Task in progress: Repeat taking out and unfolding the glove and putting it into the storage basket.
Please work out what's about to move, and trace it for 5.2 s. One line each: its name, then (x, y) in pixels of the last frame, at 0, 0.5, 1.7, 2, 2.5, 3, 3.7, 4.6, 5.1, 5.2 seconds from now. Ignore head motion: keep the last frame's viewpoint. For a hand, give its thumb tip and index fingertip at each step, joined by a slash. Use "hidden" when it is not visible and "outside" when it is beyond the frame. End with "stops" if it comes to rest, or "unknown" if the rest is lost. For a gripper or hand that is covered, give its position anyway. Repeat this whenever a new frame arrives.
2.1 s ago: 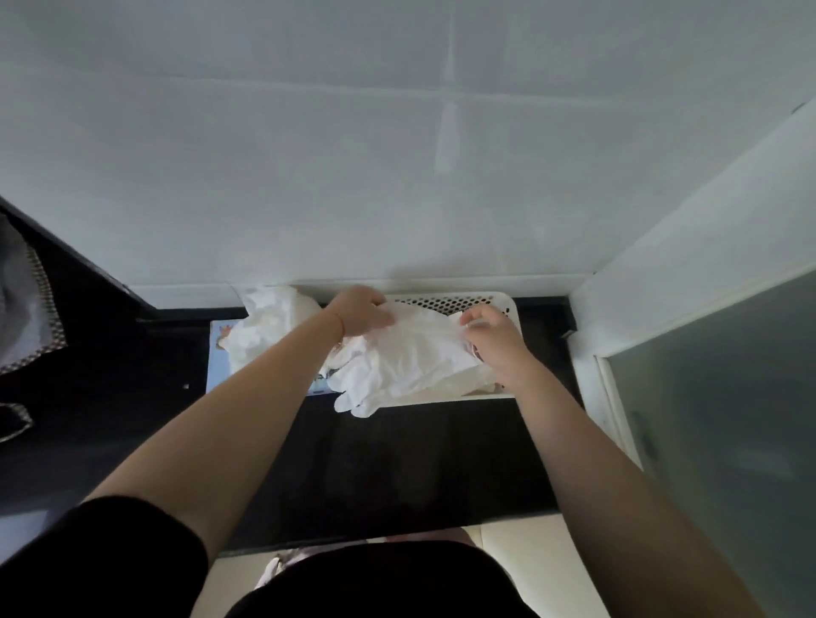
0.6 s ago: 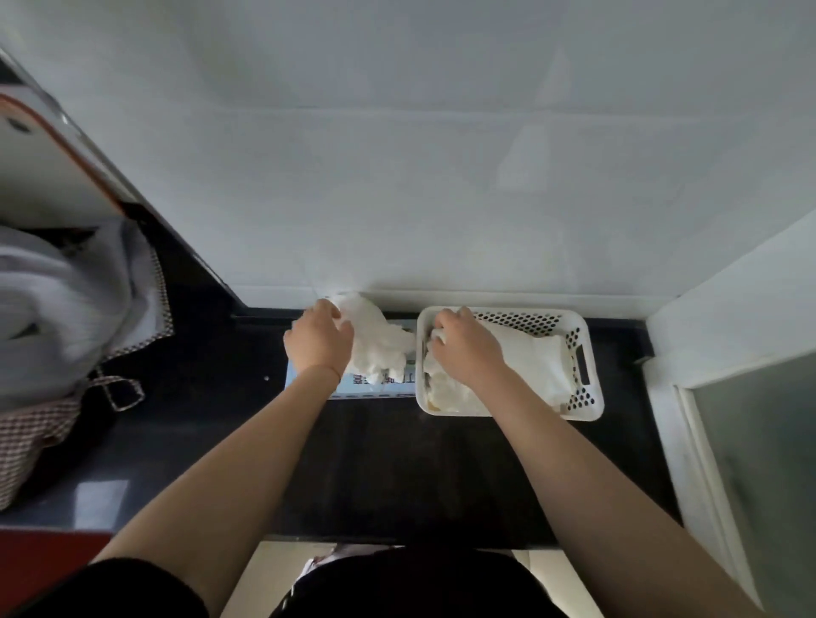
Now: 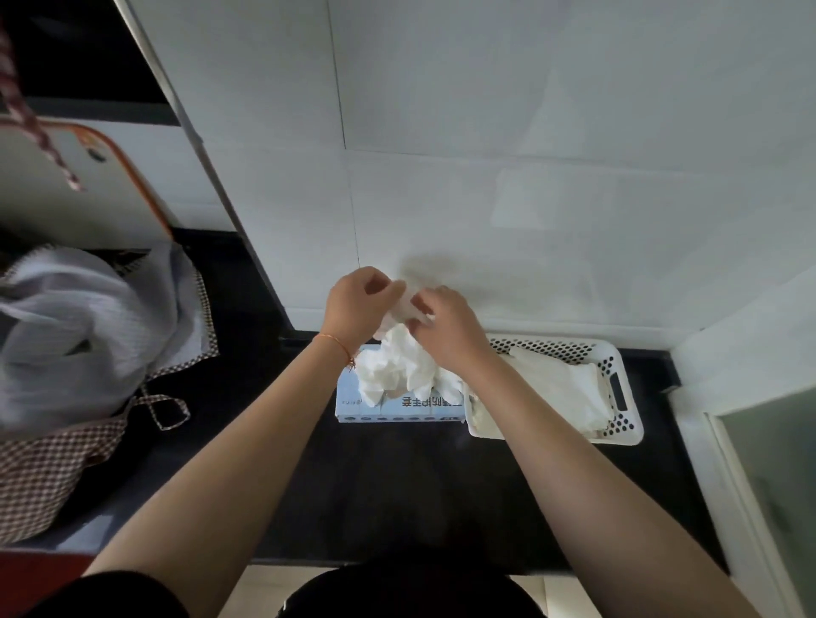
white disposable glove: (403, 334) (428, 326) (416, 343) (422, 333) (424, 325) (419, 336) (418, 336) (498, 368) (535, 392) (543, 391)
left hand: (399, 282)/(392, 298) (422, 301)/(426, 307) (402, 289)/(411, 306) (419, 312)/(411, 309) (402, 293)/(390, 317) (393, 299)/(406, 297) (399, 303)/(413, 303) (474, 345)/(466, 350) (502, 350)/(498, 338) (522, 349)/(516, 326)
right hand: (404, 321)/(418, 315) (441, 276)/(439, 303) (419, 296)/(428, 283) (440, 263)/(445, 275) (463, 260)/(459, 269) (451, 272)/(446, 277) (456, 286)/(449, 260) (552, 337)/(560, 325) (602, 383)/(575, 372) (603, 385)/(575, 371)

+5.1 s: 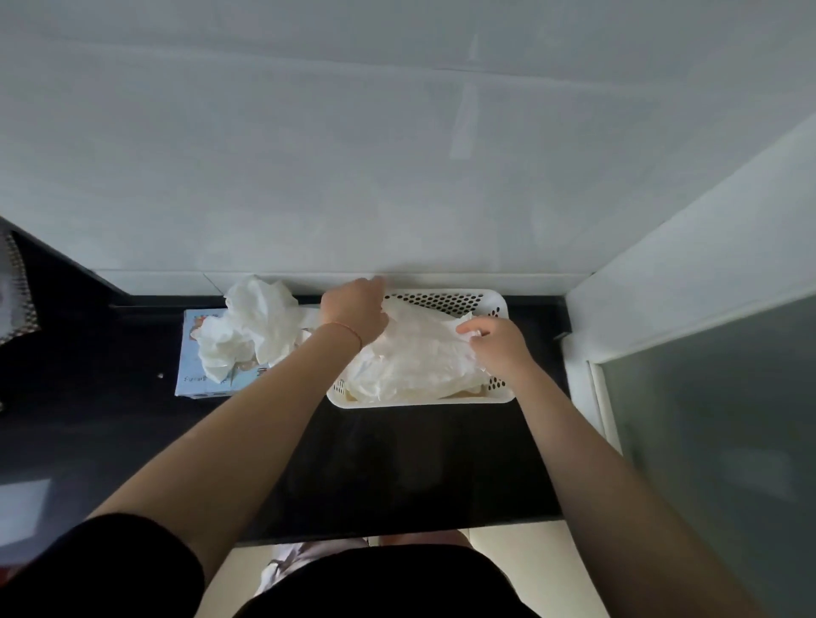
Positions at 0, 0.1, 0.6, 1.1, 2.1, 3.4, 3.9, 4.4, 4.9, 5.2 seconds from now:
white disposable glove: (411, 353) (422, 351) (430, 355) (402, 364) (402, 364) (402, 364) (402, 364) (402, 364) (402, 364) hidden
white disposable glove: (264, 315) (264, 315) (264, 315) (264, 315) (190, 309) (196, 326) (212, 308) (313, 323) (378, 338) (410, 354)
left hand: (376, 308)/(374, 294) (395, 306)/(390, 280) (419, 389)/(419, 322) (381, 326)/(381, 307) (185, 242)/(191, 260) (191, 235)/(207, 269) (226, 279)/(235, 264) (308, 320)/(301, 325) (369, 307)/(364, 304) (400, 307)/(403, 302)
right hand: (483, 339)/(457, 328) (484, 341)/(459, 326) (482, 350)/(472, 343) (437, 319)/(431, 306) (198, 274)/(206, 266) (205, 282)/(220, 263) (222, 300)/(249, 244) (348, 267)/(344, 270) (450, 317)/(456, 299) (487, 340)/(464, 334)

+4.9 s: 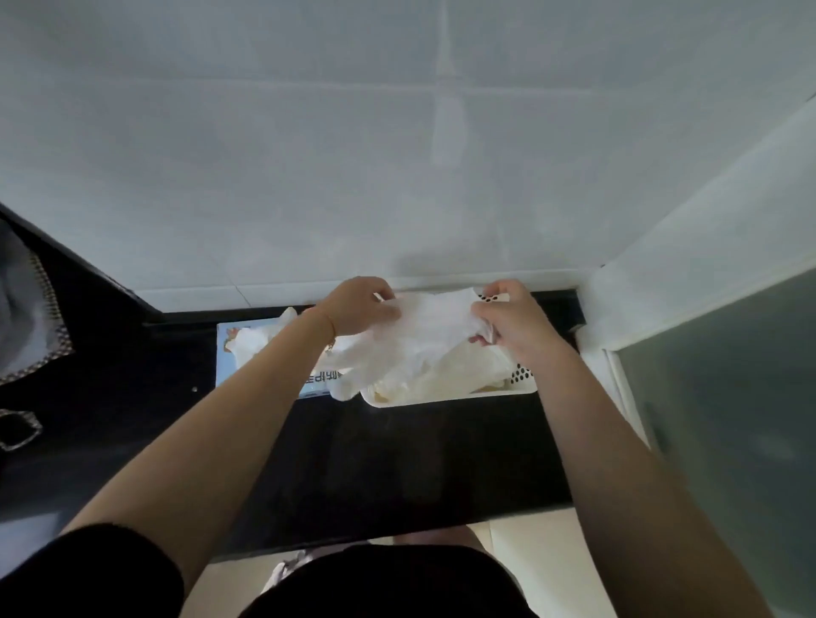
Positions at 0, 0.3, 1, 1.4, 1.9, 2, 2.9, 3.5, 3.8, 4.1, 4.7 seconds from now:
white disposable glove: (408, 338) (435, 354) (454, 350) (431, 356) stops
white disposable glove: hidden (266, 348) (266, 348) (266, 348) (274, 352) (277, 348) (278, 328) (267, 300) (257, 309) (276, 308) (319, 325)
left hand: (397, 309)/(392, 307) (422, 309)/(424, 305) (433, 368)/(439, 320) (417, 331)/(416, 308) (256, 331)/(252, 334) (257, 321)/(256, 328) (227, 297)/(236, 300) (243, 254)/(249, 263) (261, 256)/(252, 267) (258, 272)/(265, 282) (291, 325)/(292, 332)
right hand: (476, 313)/(480, 296) (508, 335)/(485, 331) (496, 340)/(496, 318) (481, 325)/(476, 302) (343, 338)/(345, 333) (343, 334)/(342, 333) (310, 288)/(299, 288) (291, 258)/(285, 271) (253, 275)/(266, 268) (287, 245)/(290, 251) (336, 242)/(338, 249)

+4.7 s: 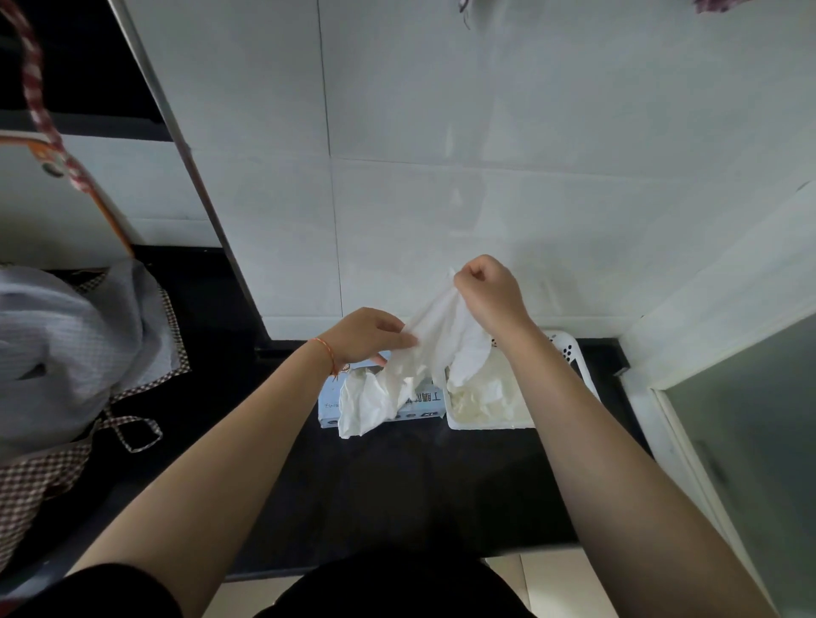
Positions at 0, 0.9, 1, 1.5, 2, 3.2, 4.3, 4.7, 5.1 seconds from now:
white disposable glove: (442, 338) (513, 378) (516, 381) (522, 379) (520, 384) (508, 380) stops
white disposable glove: (369, 401) (369, 401) (369, 401) (369, 401) (369, 401) (369, 401) (370, 385) (383, 364) (388, 357)
left hand: (415, 339)/(412, 347) (496, 341)/(489, 344) (509, 351)/(492, 345) (481, 345)/(479, 331) (525, 419)/(505, 357) (459, 352)/(450, 326) (380, 344)/(377, 357) (373, 356)/(371, 358) (378, 357)/(375, 357)
right hand: (462, 275)/(462, 280) (565, 362)/(546, 357) (568, 362)/(549, 357) (570, 369)/(553, 349) (526, 411)/(522, 365) (505, 337)/(503, 342) (394, 363)/(393, 368) (413, 339)/(408, 346) (410, 325)/(400, 335)

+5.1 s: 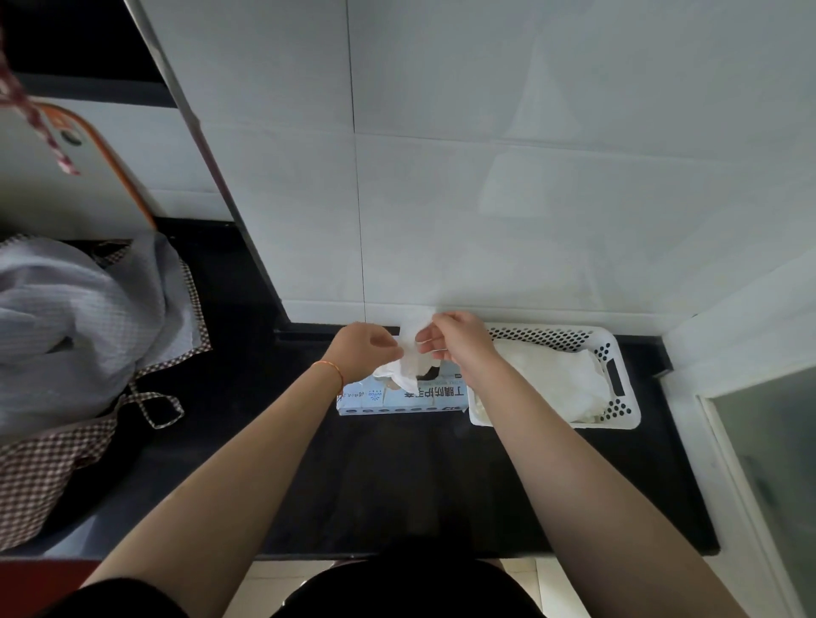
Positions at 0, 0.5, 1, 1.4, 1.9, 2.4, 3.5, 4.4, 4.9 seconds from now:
white disposable glove: (411, 350) (417, 346) (474, 318) (530, 320) (563, 365) (594, 376) (595, 374) (569, 377) (569, 377)
white disposable glove: hidden hidden (412, 361) (412, 361) (412, 361) (412, 361) (412, 361) (406, 354) (427, 349)
left hand: (401, 350)/(397, 350) (405, 305)/(408, 315) (457, 307)/(430, 314) (485, 310)/(471, 321) (523, 343)/(513, 340) (540, 351)/(537, 336) (545, 417)/(534, 359) (393, 334)/(394, 350) (392, 322)/(395, 318)
right hand: (436, 318)/(425, 329) (410, 316)/(425, 320) (490, 266)/(489, 276) (537, 287)/(543, 290) (581, 364)/(580, 355) (590, 371)/(569, 360) (585, 372)/(580, 370) (410, 334)/(421, 343) (440, 321)/(429, 322)

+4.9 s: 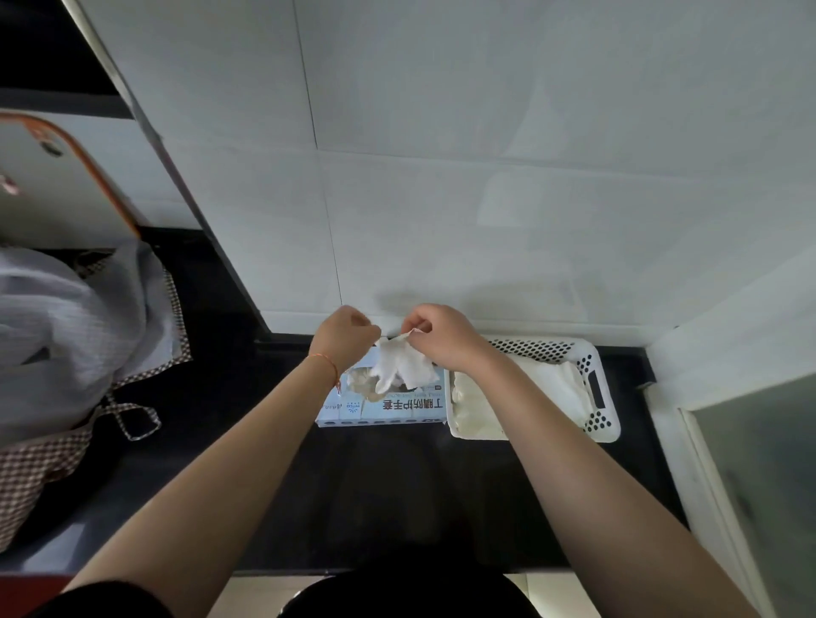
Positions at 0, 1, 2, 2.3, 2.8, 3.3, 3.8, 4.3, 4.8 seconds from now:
white disposable glove: (402, 362) (436, 338) (502, 394) (526, 396) (536, 397) (514, 392) stops
left hand: (369, 334)/(372, 330) (407, 330)/(413, 332) (490, 363)/(475, 363) (500, 358)/(498, 346) (518, 422)/(514, 363) (482, 357)/(473, 350) (367, 413)/(351, 344) stops
right hand: (415, 334)/(404, 334) (448, 283)/(442, 293) (568, 385)/(555, 371) (582, 379)/(559, 370) (573, 385)/(562, 371) (509, 351)/(503, 347) (362, 398)/(345, 380) (381, 386)/(367, 373) (358, 375)/(384, 373)

